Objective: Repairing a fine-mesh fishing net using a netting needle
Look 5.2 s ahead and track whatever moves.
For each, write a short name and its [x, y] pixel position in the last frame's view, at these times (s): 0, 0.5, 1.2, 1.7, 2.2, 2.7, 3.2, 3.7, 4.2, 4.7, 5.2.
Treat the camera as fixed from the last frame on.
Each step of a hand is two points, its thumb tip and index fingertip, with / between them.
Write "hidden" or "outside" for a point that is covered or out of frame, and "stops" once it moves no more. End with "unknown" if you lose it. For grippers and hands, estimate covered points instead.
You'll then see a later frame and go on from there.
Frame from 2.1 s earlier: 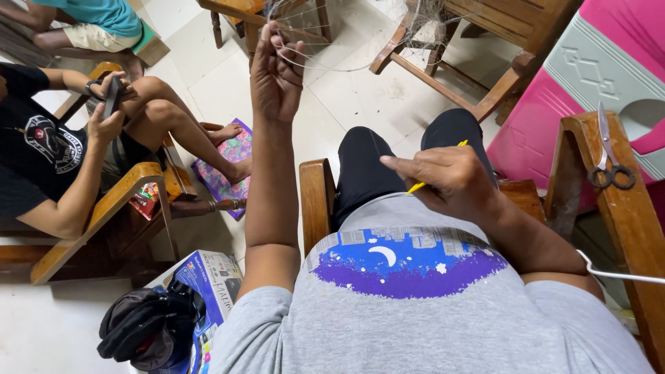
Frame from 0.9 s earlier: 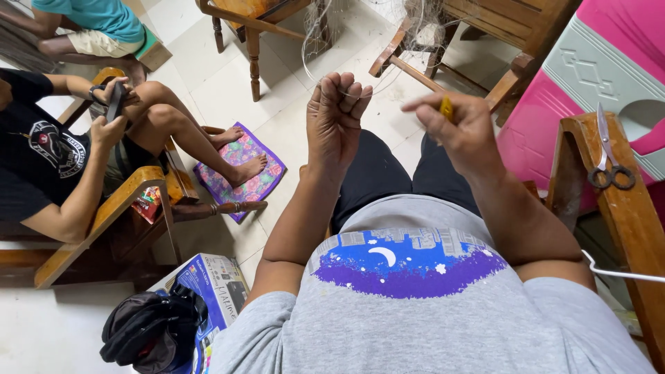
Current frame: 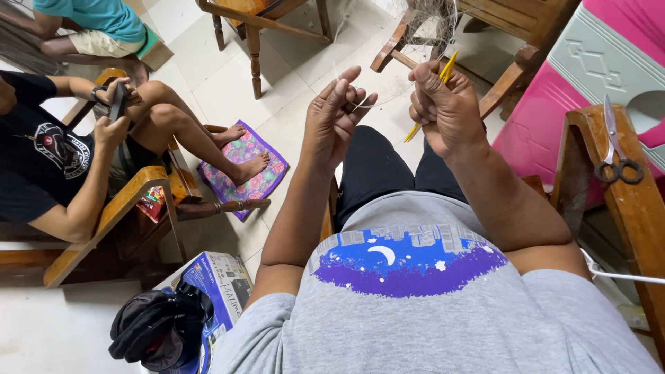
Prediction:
yellow netting needle: [432, 95] [428, 101] [424, 121] [409, 156] [418, 111] [418, 96] [516, 167] [461, 78] [397, 87] [402, 92] [457, 137]
fine-mesh fishing net: [405, 42] [407, 46] [401, 28] [395, 33] [402, 33] [405, 34] [401, 34] [400, 36] [414, 33] stops
left hand: [345, 83]/[357, 70] [337, 91]/[348, 99] [333, 94]/[338, 98] [353, 102]/[338, 100] [362, 101]/[345, 98] [385, 107]/[363, 105] [362, 102]/[341, 106] [354, 116]/[339, 111] [372, 125]/[357, 118] [376, 125]/[362, 119] [376, 119]/[361, 116]
right hand: [421, 68]/[418, 81] [418, 76]/[409, 87] [398, 117]/[410, 106] [382, 152]/[377, 150] [407, 105]/[404, 91] [404, 96]/[402, 92] [548, 195]/[548, 184] [463, 80]/[458, 60] [381, 87]/[385, 78] [388, 94]/[400, 86] [439, 135]/[440, 139]

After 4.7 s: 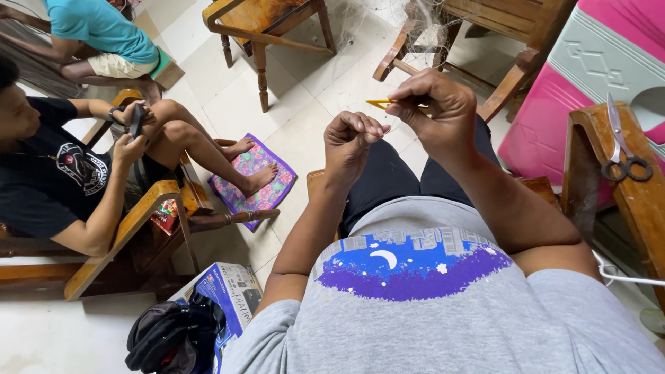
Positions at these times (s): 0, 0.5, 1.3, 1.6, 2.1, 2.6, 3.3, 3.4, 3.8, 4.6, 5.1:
yellow netting needle: [397, 104] [450, 146] [432, 166] [418, 136] [400, 121] [394, 134] [452, 140] [460, 138] [443, 147] [445, 75] [415, 66]
fine-mesh fishing net: [407, 47] [407, 48] [408, 59] [408, 60] [409, 60] [410, 59] [397, 61] [398, 61] [397, 59] [388, 46] [375, 43]
left hand: [376, 136]/[362, 131] [376, 130]/[362, 127] [378, 143]/[368, 132] [371, 133]/[359, 131] [370, 134]/[361, 130] [383, 134]/[373, 129] [354, 119]/[342, 121] [351, 120]/[339, 123] [344, 123]/[331, 128] [357, 117]/[353, 118] [349, 112]/[351, 113]
right hand: [384, 106]/[395, 98] [433, 144]/[433, 148] [390, 170]/[381, 170] [414, 143]/[390, 119] [387, 120]/[388, 116] [380, 147]/[379, 150] [417, 129]/[412, 121] [419, 129]/[413, 128] [418, 144]/[412, 145] [400, 100]/[380, 78] [376, 93]/[363, 81]

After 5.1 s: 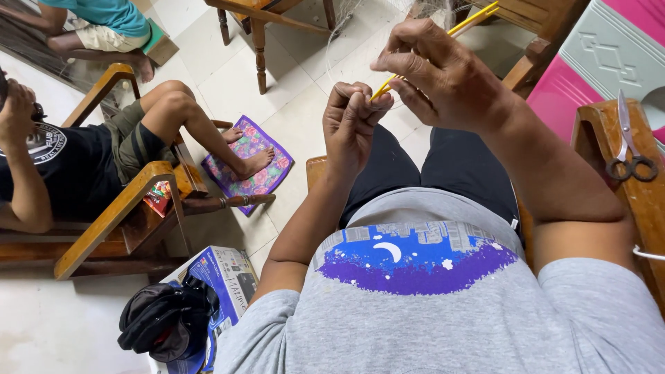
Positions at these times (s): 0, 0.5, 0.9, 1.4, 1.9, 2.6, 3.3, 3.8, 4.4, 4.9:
yellow netting needle: [434, 50] [397, 91] [418, 171] [472, 129] [443, 168] [413, 106] [406, 112] [506, 128] [476, 124] [428, 128]
fine-mesh fishing net: [390, 23] [411, 34] [408, 40] [409, 39] [422, 38] [419, 41] [420, 41] [411, 36] [415, 29] [415, 26]
left hand: [358, 96]/[360, 98] [367, 97]/[368, 96] [362, 96]/[363, 92] [358, 98]/[360, 93] [390, 124]/[389, 113] [382, 115]/[369, 113] [392, 118]/[383, 116] [362, 99]/[353, 96] [348, 110]/[358, 109] [367, 104]/[350, 107]
right hand: [390, 77]/[377, 64] [358, 129]/[353, 127] [413, 177]/[408, 171] [439, 119]/[438, 117] [406, 173]/[396, 158] [402, 103]/[400, 100] [395, 139]/[386, 138] [496, 133]/[499, 121] [445, 105]/[448, 109] [427, 130]/[401, 116]

